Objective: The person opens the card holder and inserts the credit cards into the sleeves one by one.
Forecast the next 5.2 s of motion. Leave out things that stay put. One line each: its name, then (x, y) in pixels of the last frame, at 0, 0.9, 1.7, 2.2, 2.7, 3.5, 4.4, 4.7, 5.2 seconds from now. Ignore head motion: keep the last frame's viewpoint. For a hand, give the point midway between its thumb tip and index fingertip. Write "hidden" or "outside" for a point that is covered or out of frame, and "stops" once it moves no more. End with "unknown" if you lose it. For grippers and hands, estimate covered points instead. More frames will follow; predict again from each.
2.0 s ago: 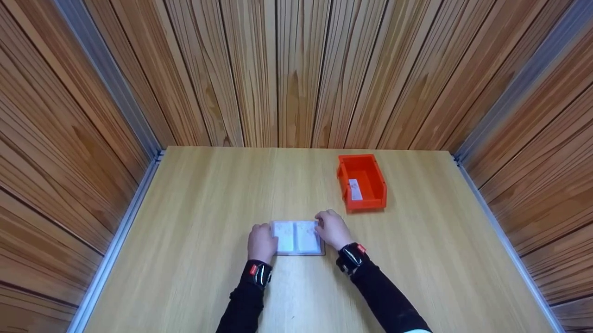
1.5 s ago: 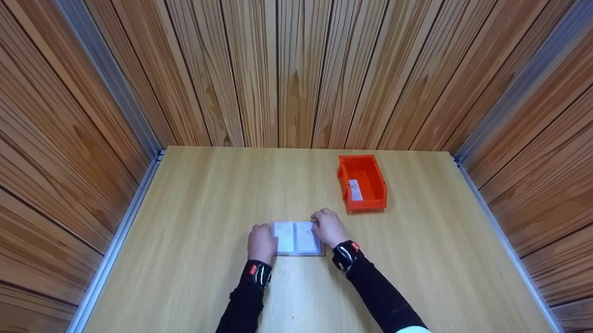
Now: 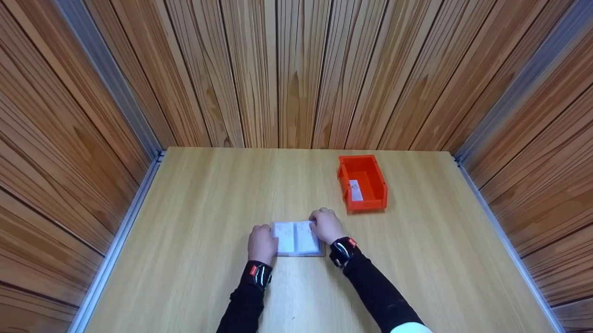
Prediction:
right hand: (315, 224) (312, 216) (302, 225) (300, 231) (299, 232) (298, 232) (298, 232) (298, 232) (312, 219)

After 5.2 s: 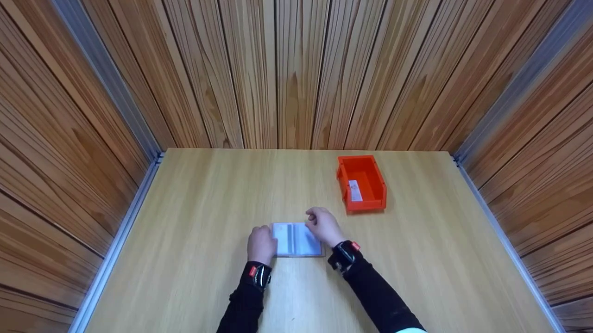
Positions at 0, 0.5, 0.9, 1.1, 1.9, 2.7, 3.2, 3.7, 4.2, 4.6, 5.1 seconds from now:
right hand: (311, 220) (333, 207) (349, 198) (352, 196) (360, 190) (360, 188) (359, 193) (361, 195) (361, 194) (362, 192) (362, 188)

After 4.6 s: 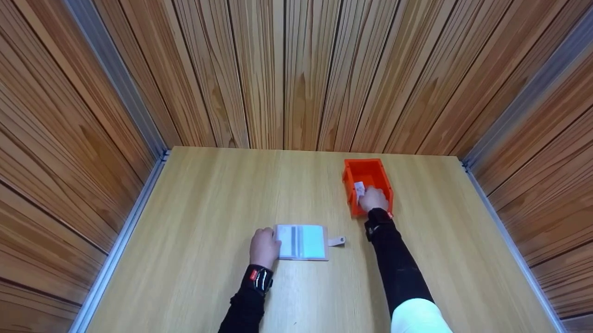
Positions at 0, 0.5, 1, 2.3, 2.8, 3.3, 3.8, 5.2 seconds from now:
white patterned credit card: (359, 190) (359, 188) (359, 188) (362, 184) (363, 183) (366, 177) (366, 175) (330, 201)
right hand: (368, 196) (368, 192) (370, 192) (374, 186) (378, 185) (382, 178) (380, 177) (344, 204)

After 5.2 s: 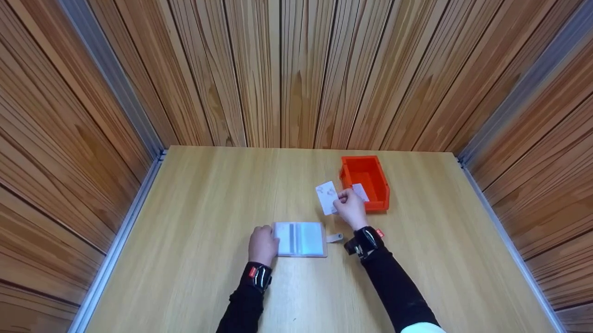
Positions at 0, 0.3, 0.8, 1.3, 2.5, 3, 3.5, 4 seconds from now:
white patterned credit card: (328, 198) (321, 207) (312, 220) (308, 230) (303, 235) (301, 235) (300, 235) (296, 235)
right hand: (342, 201) (335, 209) (326, 223) (323, 232) (317, 236) (315, 235) (314, 234) (310, 233)

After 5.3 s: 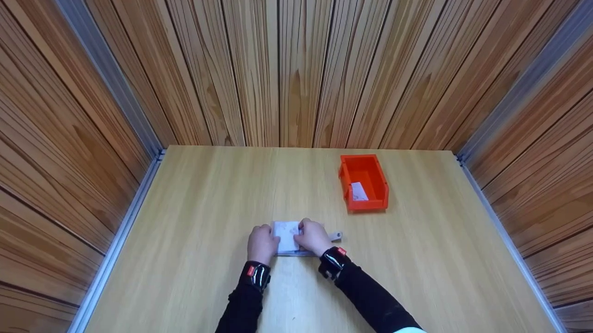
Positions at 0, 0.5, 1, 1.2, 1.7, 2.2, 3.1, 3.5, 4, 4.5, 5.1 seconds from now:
right hand: (302, 233) (299, 233) (299, 234) (299, 235) (304, 231) (314, 225) (348, 205) (359, 198) (364, 191) stops

